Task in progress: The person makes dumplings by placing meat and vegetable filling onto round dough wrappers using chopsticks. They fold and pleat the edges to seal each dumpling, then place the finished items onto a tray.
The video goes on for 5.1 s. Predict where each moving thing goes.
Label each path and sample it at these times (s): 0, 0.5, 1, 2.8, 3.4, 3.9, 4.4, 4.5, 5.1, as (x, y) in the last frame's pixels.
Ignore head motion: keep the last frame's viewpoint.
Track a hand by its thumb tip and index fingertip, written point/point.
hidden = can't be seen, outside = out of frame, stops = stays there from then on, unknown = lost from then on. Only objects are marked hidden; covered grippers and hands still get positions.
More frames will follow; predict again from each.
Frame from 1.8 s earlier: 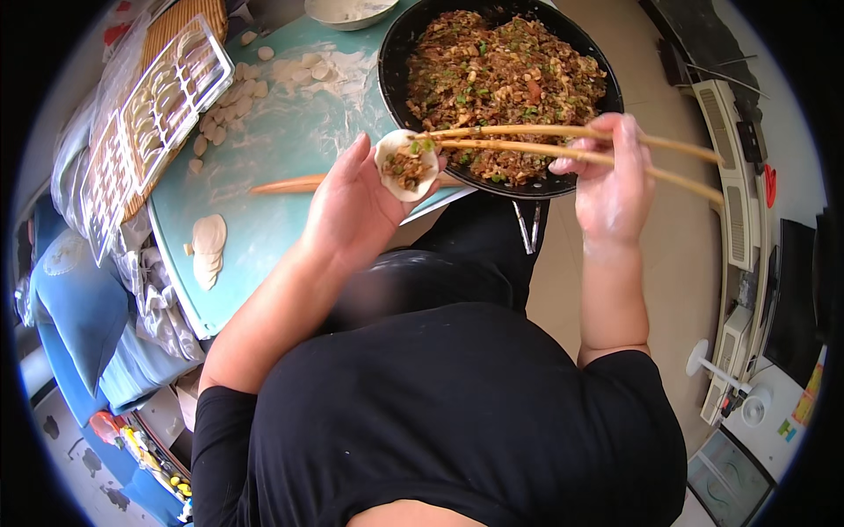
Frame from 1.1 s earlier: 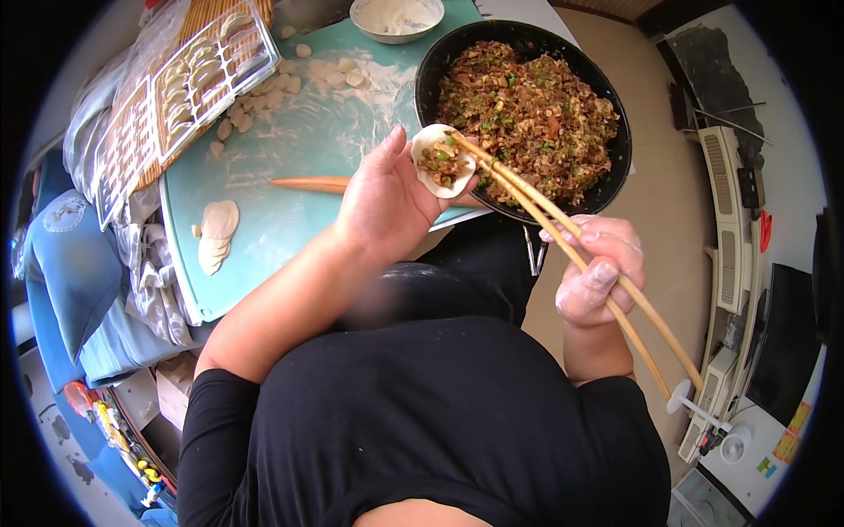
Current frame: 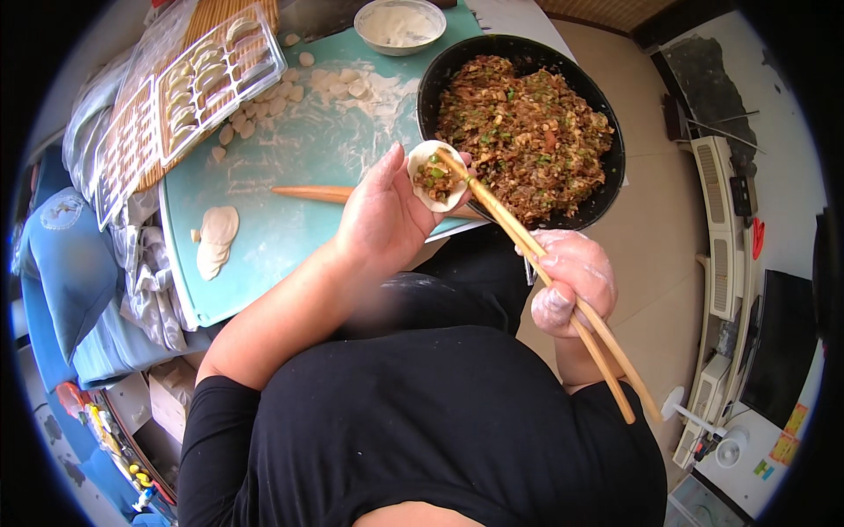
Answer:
pair of long wooden chopsticks: (549, 267) (554, 263) (579, 232) (542, 248) stops
dumpling wrapper with filling: (438, 175) (435, 175) (432, 178) (389, 218) (367, 238) (369, 234) (363, 245) stops
left hand: (399, 143)/(453, 145) (394, 143)/(450, 144) (392, 143)/(448, 146) (360, 189)/(409, 189) (346, 205)/(390, 204) (353, 226)/(393, 204) (391, 270)/(391, 209) stops
right hand: (551, 289)/(552, 260) (561, 295)/(558, 252) (642, 247)/(604, 226) (489, 292)/(502, 286) (398, 278)/(379, 267) (396, 246)/(392, 239) (390, 265)/(376, 259) stops

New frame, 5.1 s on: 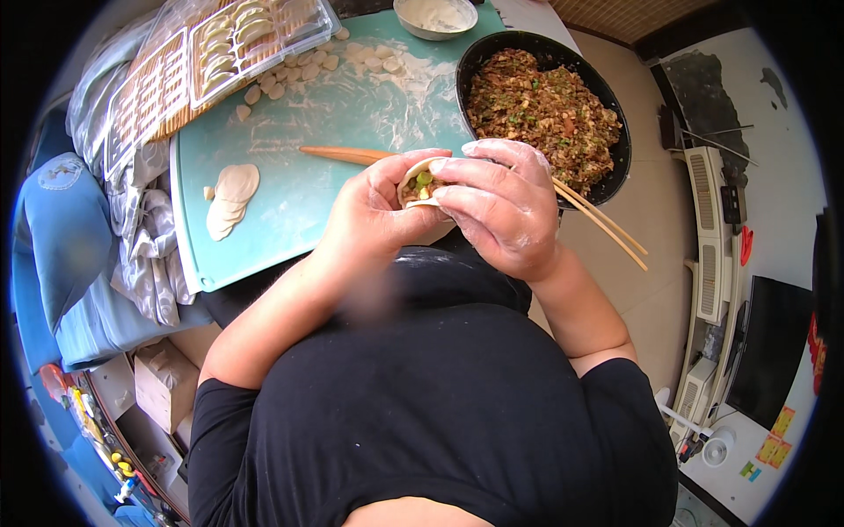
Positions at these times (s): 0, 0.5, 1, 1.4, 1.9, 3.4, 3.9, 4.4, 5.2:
left hand: (448, 209)/(445, 159) (449, 210)/(447, 155) (443, 207)/(446, 154) (440, 206)/(443, 149) (436, 205)/(445, 149) (451, 215)/(450, 156) (442, 213)/(438, 169) (433, 208)/(433, 153) (429, 210)/(431, 152)
right hand: (452, 204)/(450, 193) (454, 200)/(455, 187) (457, 201)/(453, 191) (455, 203)/(455, 192) (451, 204)/(450, 196) (459, 197)/(451, 185) (452, 194)/(449, 180) (472, 183)/(468, 170) (445, 201)/(457, 189)

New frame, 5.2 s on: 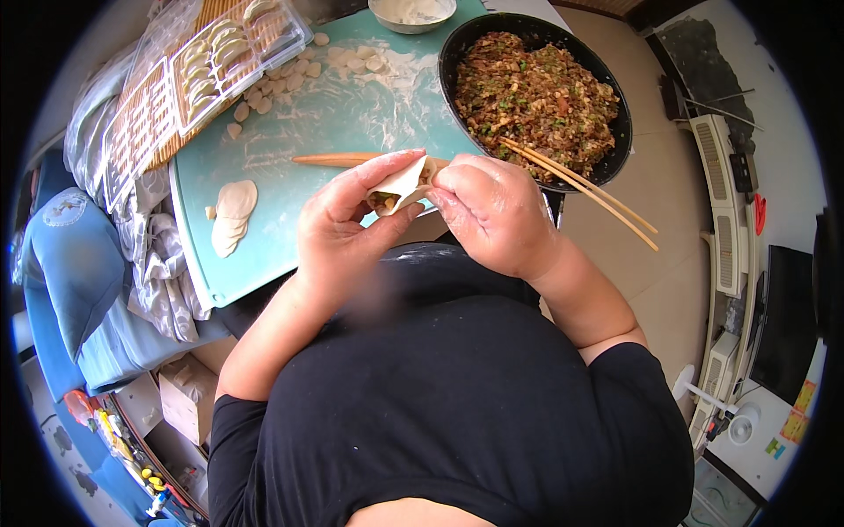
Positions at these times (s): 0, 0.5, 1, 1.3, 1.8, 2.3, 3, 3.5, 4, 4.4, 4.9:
dumpling wrapper with filling: (402, 186) (400, 184) (397, 184) (398, 184) (398, 183) (395, 189) (399, 199) (411, 200) (407, 212) (405, 212) (408, 201)
left hand: (417, 210)/(410, 151) (414, 210)/(407, 149) (413, 201)/(404, 147) (417, 199)/(407, 148) (413, 201)/(387, 144) (420, 205)/(397, 152) (426, 216)/(409, 156) (427, 215)/(401, 147) (423, 222)/(402, 140) (431, 221)/(412, 148) (435, 218)/(429, 181)
right hand: (431, 200)/(442, 186) (443, 178)/(435, 165) (430, 193)/(434, 177) (429, 190)/(438, 182) (419, 198)/(410, 156) (425, 186)/(419, 172) (423, 202)/(410, 181) (421, 212)/(406, 167) (424, 214)/(409, 188) (426, 208)/(418, 196) (445, 188)/(433, 179)

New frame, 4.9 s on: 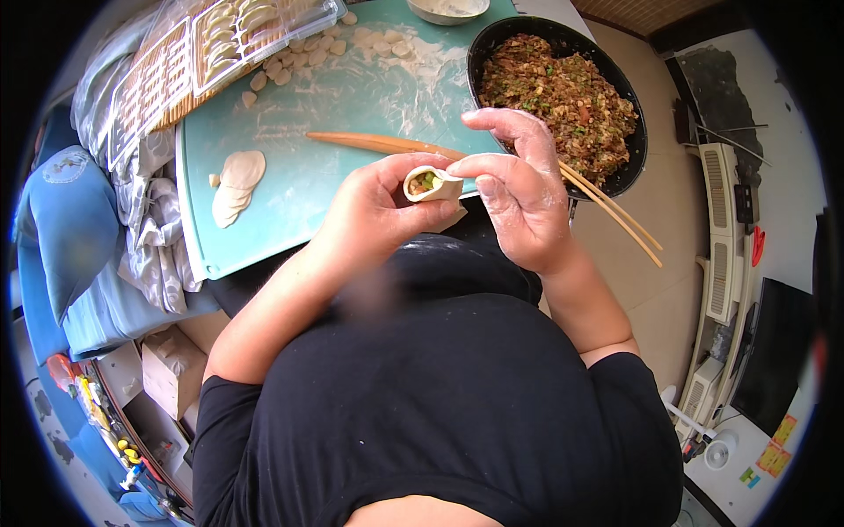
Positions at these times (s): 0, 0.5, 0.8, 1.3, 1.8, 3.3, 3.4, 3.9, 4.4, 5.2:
dumpling wrapper with filling: (431, 186) (435, 192) (433, 198) (431, 200) (429, 186) (420, 199) (421, 196) (379, 178) (357, 169) (356, 166)
left hand: (455, 207)/(452, 170) (457, 213)/(454, 179) (456, 219)/(454, 183) (458, 217)/(450, 186) (445, 207)/(447, 177) (429, 197)/(435, 192) (417, 195)/(429, 193) (359, 172)/(393, 167) (343, 162)/(374, 153) (350, 170)/(361, 153)
right hand: (473, 177)/(462, 167) (463, 196)/(452, 183) (457, 200)/(447, 182) (454, 199)/(447, 182) (447, 186)/(438, 163) (425, 161)/(416, 154) (430, 140)/(431, 146) (389, 146)/(405, 174) (363, 153)/(381, 180) (382, 171)/(399, 178)

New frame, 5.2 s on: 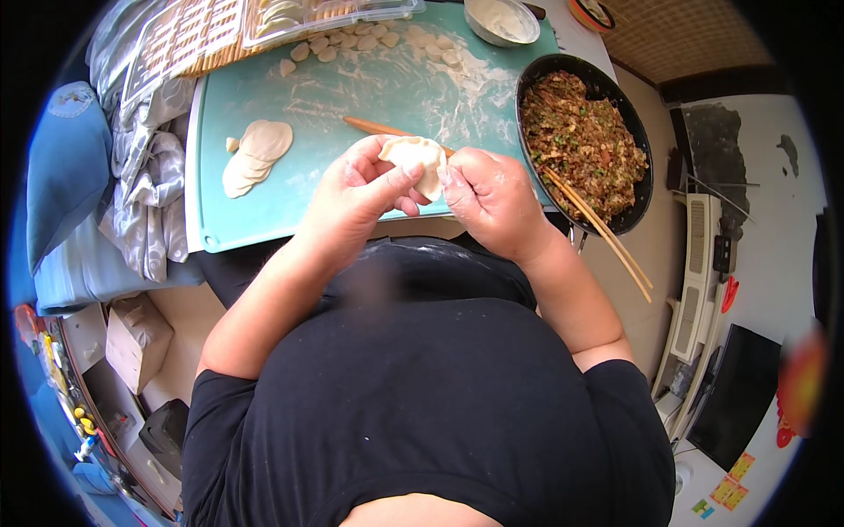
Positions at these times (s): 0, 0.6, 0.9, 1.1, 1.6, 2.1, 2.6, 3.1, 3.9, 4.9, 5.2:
dumpling wrapper with filling: (417, 165) (416, 156) (420, 162) (421, 164) (422, 172) (424, 180) (432, 182) (432, 187) (451, 161) (461, 178) (457, 185)
left hand: (415, 167)/(422, 153) (417, 171)/(417, 125) (427, 181)/(423, 128) (431, 184)/(430, 130) (432, 189)/(436, 139) (434, 195)/(441, 147) (442, 200)/(447, 149) (426, 208)/(436, 157) (435, 188)/(441, 139) (426, 187)/(442, 165) (424, 193)/(437, 180)
right hand: (444, 175)/(455, 185) (445, 175)/(453, 179) (439, 185)/(449, 183) (449, 187)/(464, 182) (454, 181)/(452, 168) (455, 192)/(455, 179) (466, 198)/(477, 175) (462, 206)/(477, 186) (466, 161)/(431, 135) (463, 175)/(436, 155) (459, 183)/(431, 164)

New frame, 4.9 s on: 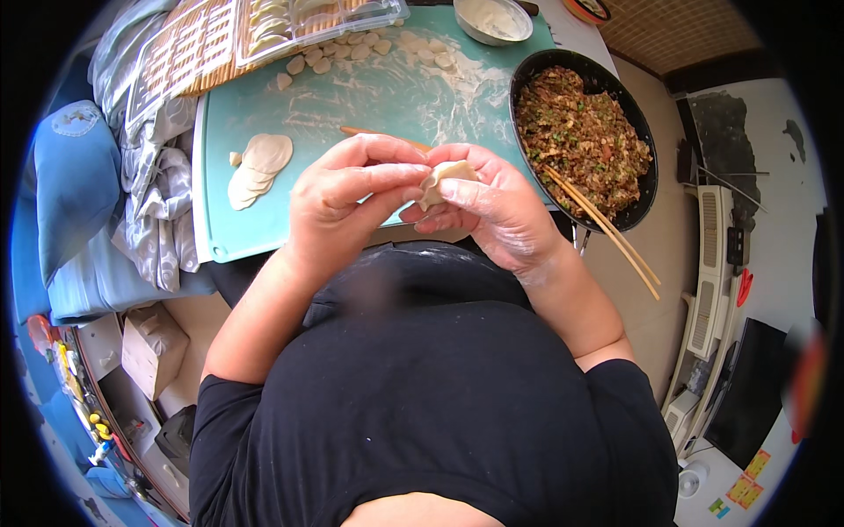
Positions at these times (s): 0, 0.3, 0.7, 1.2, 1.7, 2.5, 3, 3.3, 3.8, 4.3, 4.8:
dumpling wrapper with filling: (447, 182) (444, 190) (441, 195) (439, 191) (439, 194) (439, 198) (441, 205) (438, 218) (433, 174) (416, 164) outside
left hand: (414, 193)/(426, 171) (413, 199)/(423, 186) (417, 202)/(432, 179) (415, 190)/(423, 176) (414, 192)/(428, 175) (416, 188)/(427, 171) (418, 189)/(426, 173) (417, 198)/(435, 183) (413, 182)/(415, 133) (395, 182)/(399, 147) (357, 185)/(359, 173)
right hand: (448, 179)/(423, 161) (444, 187)/(419, 170) (448, 183)/(423, 170) (457, 169)/(431, 167) (449, 177)/(429, 172) (450, 180)/(425, 181) (451, 187)/(426, 188) (442, 197)/(418, 200) (452, 182)/(431, 145) (413, 185)/(405, 144) outside

